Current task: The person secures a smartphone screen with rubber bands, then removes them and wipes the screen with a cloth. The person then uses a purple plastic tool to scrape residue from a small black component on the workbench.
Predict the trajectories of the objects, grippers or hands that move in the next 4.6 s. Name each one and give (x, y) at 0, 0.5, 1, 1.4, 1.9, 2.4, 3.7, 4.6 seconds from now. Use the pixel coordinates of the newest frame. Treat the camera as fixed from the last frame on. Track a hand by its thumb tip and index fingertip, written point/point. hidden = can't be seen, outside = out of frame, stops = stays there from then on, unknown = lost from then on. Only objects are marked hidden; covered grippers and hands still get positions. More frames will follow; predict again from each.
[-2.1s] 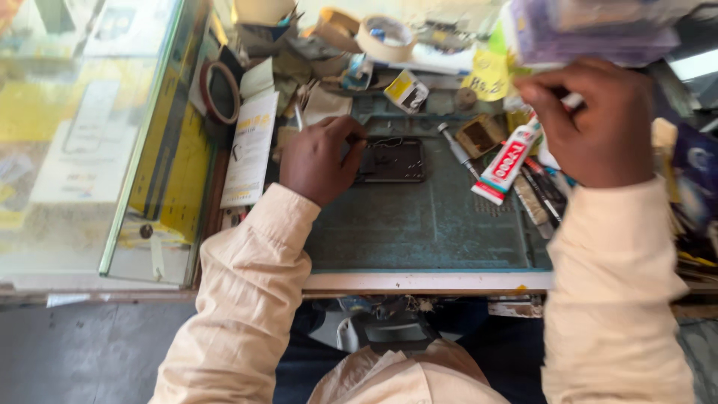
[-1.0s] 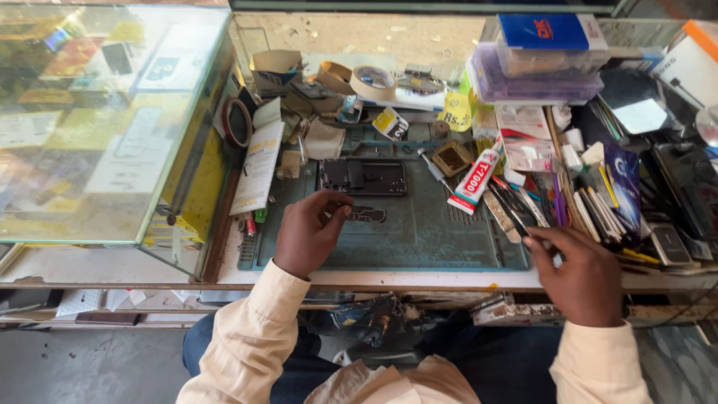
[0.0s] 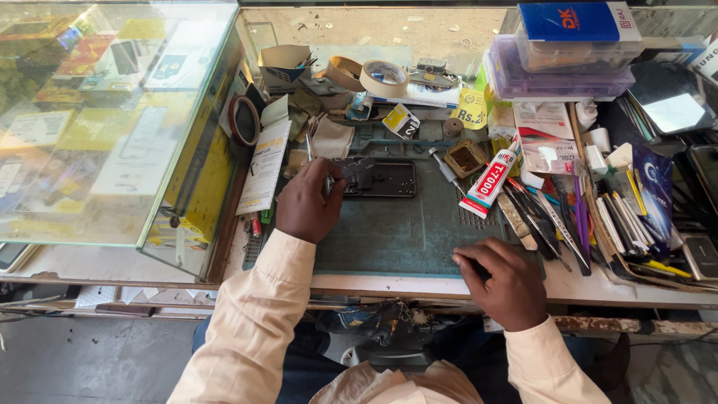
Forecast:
small black phone component: (352, 177) (365, 183) (369, 185) (367, 197) (363, 199) (387, 232) (414, 249) (414, 242)
purple toothbrush: (581, 213) (581, 213) (581, 213) (555, 189) (566, 198) (465, 249) (445, 251) (426, 247)
left hand: (342, 182)/(336, 175) (356, 198)/(352, 187) (356, 197)/(351, 190) (351, 194)/(348, 189) (346, 202)/(344, 193) (368, 225)/(378, 219) (411, 248)/(410, 252) (411, 242)/(411, 249)
right hand: (458, 258)/(460, 251) (465, 258)/(466, 249) (537, 225)/(566, 204) (542, 217)/(552, 207) (578, 208)/(585, 189) (469, 256)/(464, 233) (457, 250)/(462, 244) (448, 253)/(447, 252)

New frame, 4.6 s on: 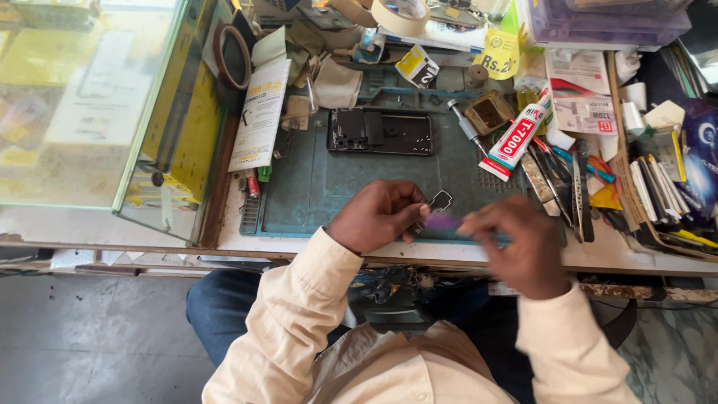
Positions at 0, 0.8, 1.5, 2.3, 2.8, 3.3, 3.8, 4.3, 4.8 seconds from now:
small black phone component: (432, 211) (433, 216) (434, 218) (410, 212) (417, 220) (417, 217) (413, 214) (409, 207) (409, 195)
purple toothbrush: (471, 227) (474, 226) (488, 225) (467, 202) (460, 213) (483, 197) (490, 191) (465, 221) (452, 233)
left hand: (430, 212)/(428, 219) (427, 214)/(429, 218) (435, 233)/(428, 227) (416, 206)/(412, 212) (420, 213)/(417, 212) (421, 214)/(415, 214) (419, 205)/(414, 209) (412, 198)/(411, 200) (412, 191)/(408, 185)
right hand: (471, 225)/(472, 225) (475, 226)/(479, 229) (456, 219)/(456, 205) (463, 201)/(465, 196) (459, 215)/(465, 208) (475, 194)/(485, 194) (482, 188)/(493, 188) (461, 215)/(468, 217) (439, 234)/(455, 233)

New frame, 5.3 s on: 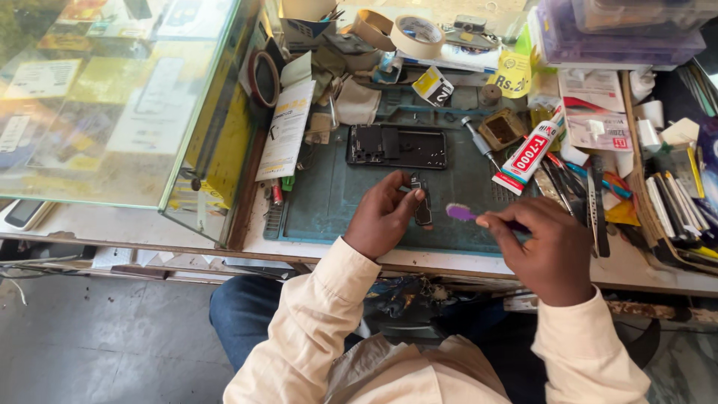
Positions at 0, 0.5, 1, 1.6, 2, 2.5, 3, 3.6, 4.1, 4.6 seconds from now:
small black phone component: (421, 202) (418, 201) (425, 205) (428, 207) (424, 203) (425, 204) (428, 204) (426, 199) (404, 172) (400, 173)
purple toothbrush: (489, 221) (451, 232) (487, 219) (487, 221) (483, 222) (487, 219) (468, 236) (473, 212) (473, 189) (492, 176)
left hand: (422, 194)/(419, 193) (420, 197)/(416, 192) (428, 198)/(424, 195) (428, 200)/(424, 195) (426, 197)/(423, 194) (424, 198)/(423, 193) (431, 199)/(427, 192) (426, 194)/(425, 190) (406, 159)/(404, 154) (399, 164)/(397, 163)
right hand: (483, 217)/(491, 218) (448, 232)/(457, 231) (479, 219)/(488, 216) (481, 218)/(488, 219) (476, 221)/(481, 220) (478, 216)/(482, 215) (457, 237)/(472, 231) (462, 213)/(474, 209) (458, 189)/(473, 186) (492, 181)/(489, 171)

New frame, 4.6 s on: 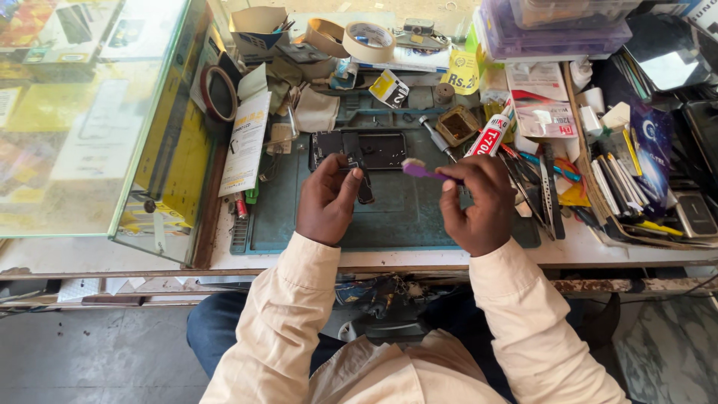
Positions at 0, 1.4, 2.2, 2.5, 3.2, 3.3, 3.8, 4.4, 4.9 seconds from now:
small black phone component: (361, 180) (383, 206) (373, 186) (348, 154) (339, 153) stops
purple toothbrush: (447, 176) (545, 183) stops
left hand: (359, 171)/(359, 170) (390, 204)/(388, 198) (378, 198)/(379, 177) (343, 162)/(341, 143) (378, 253)/(408, 229) (386, 261)/(411, 242) (378, 288)/(389, 281) (370, 228)/(370, 236) (367, 224)/(368, 232)
right hand: (448, 181)/(445, 172) (400, 216)/(396, 186) (405, 212)/(414, 178) (403, 212)/(411, 194) (406, 208)/(414, 196) (403, 209)/(412, 197) (404, 210)/(413, 198) (650, 180)/(646, 188) (679, 161)/(689, 171)

